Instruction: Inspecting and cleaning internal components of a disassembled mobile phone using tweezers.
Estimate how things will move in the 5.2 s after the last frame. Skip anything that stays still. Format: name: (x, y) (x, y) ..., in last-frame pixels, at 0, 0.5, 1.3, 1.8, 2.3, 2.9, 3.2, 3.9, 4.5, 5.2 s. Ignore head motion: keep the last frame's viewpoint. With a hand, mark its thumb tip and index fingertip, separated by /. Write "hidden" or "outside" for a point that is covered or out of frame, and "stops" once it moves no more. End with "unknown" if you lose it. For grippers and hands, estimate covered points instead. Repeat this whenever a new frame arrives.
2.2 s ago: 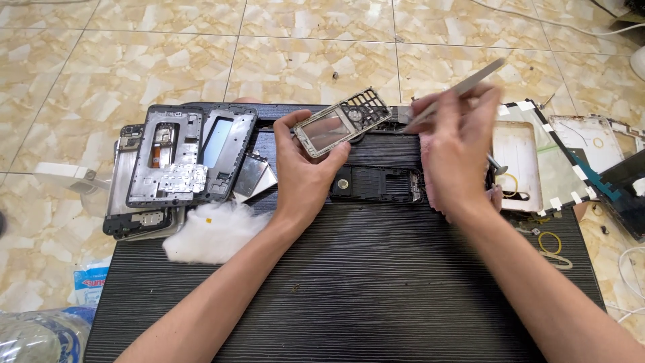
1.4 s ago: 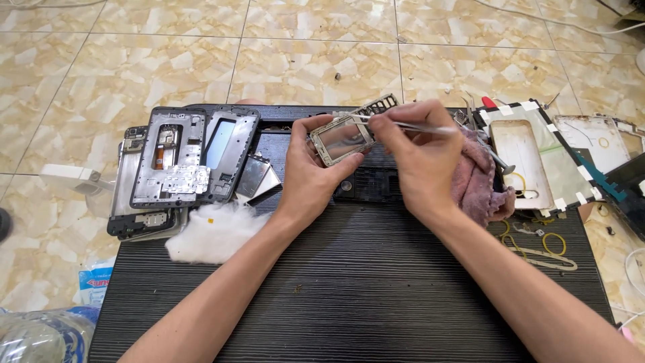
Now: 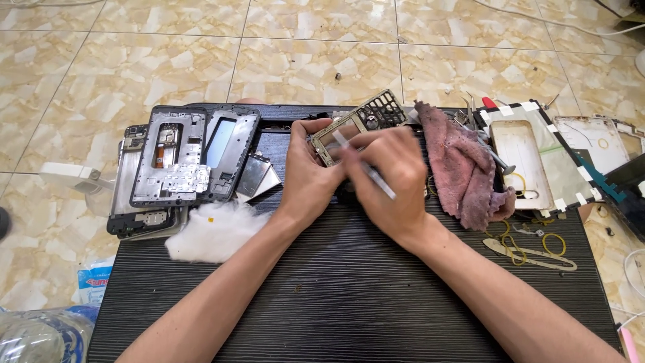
metal tweezers: (367, 168) (368, 167) (386, 153) (385, 155) (383, 158) (378, 160) (381, 158) (372, 163) (374, 160) (374, 157)
right hand: (339, 145)/(355, 167) (338, 144)/(355, 164) (359, 129)/(373, 153) (358, 131)/(374, 156) (352, 132)/(367, 158) (348, 136)/(362, 160) (352, 135)/(368, 158) (340, 140)/(357, 163) (343, 140)/(360, 161) (342, 146)/(358, 164)

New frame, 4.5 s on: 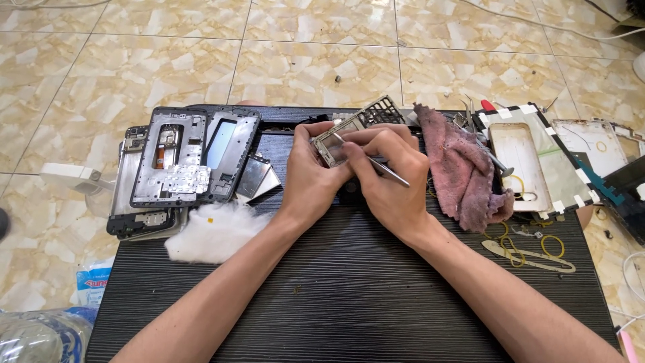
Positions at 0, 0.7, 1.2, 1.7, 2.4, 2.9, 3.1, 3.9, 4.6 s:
silver phone front housing with keypad grid: (358, 130) (359, 130) (359, 128) (357, 128) (335, 143) (332, 165) (331, 171) (327, 164) (328, 165)
metal tweezers: (373, 161) (373, 158) (372, 161) (375, 157) (377, 141) (387, 136) (389, 138) (399, 134) (401, 137)
left hand: (359, 161)/(327, 127) (359, 160)/(329, 125) (361, 157)/(331, 120) (353, 150)/(324, 115) (331, 128)/(322, 117) (317, 126)/(322, 117) (296, 115)/(332, 122) (311, 112)/(356, 114) (310, 113)/(356, 114)
right hand: (342, 141)/(359, 162) (342, 147)/(357, 165) (345, 146)/(360, 168) (344, 141)/(359, 159) (348, 137)/(354, 130) (357, 134)/(359, 121) (358, 134)/(361, 122) (371, 136)/(370, 124) (357, 142)/(365, 132)

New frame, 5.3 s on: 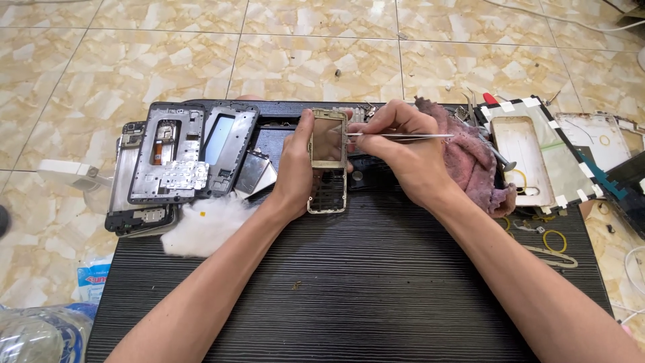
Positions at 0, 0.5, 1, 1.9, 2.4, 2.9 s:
silver phone front housing with keypad grid: (328, 162) (326, 166) (326, 164) (330, 167) (334, 167) (348, 165)
left hand: (307, 111)/(352, 113) (300, 119)/(341, 115) (302, 116)/(343, 112) (308, 116)/(354, 121) (310, 117)/(354, 133) (331, 133)/(330, 117)
right hand: (357, 142)/(364, 133) (351, 155)/(357, 147) (350, 153)/(358, 145) (359, 130)/(369, 126) (361, 124)/(374, 120) (351, 133)/(370, 130)

